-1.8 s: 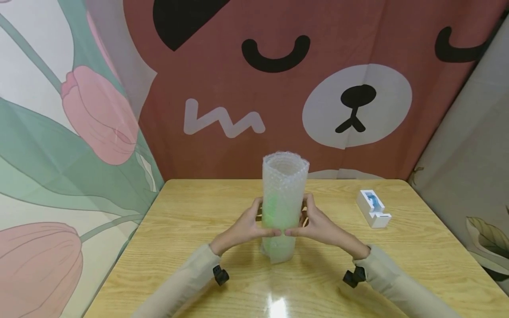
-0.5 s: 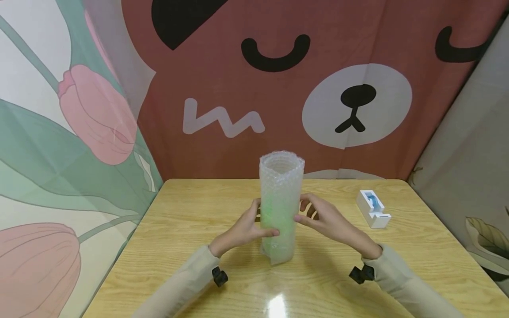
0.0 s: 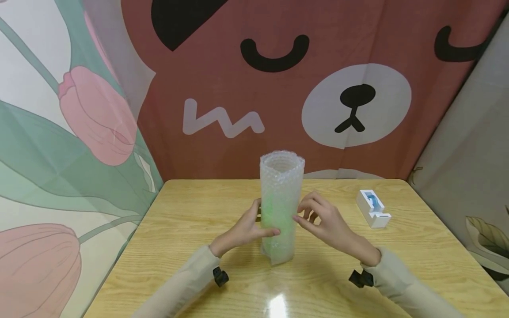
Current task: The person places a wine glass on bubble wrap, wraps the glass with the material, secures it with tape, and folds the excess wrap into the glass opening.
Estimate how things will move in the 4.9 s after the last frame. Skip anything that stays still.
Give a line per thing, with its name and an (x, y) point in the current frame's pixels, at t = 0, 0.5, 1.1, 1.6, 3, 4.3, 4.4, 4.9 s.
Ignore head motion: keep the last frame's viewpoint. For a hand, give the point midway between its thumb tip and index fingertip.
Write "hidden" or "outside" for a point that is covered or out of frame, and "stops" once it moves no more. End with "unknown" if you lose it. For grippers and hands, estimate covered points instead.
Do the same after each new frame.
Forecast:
green glass wrapped in bubble wrap: (280, 212) (280, 213) (279, 213) (281, 216) (282, 219) (280, 222) stops

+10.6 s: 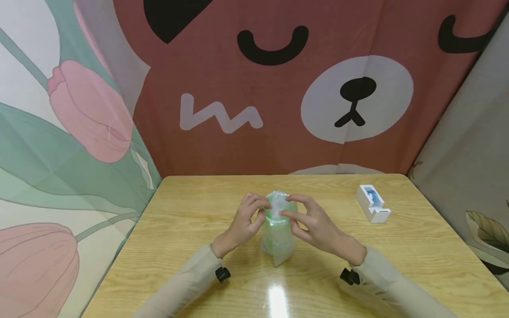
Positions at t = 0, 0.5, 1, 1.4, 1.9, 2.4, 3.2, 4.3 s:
left hand: (269, 209) (271, 211) (272, 211) (275, 214) (276, 216) stops

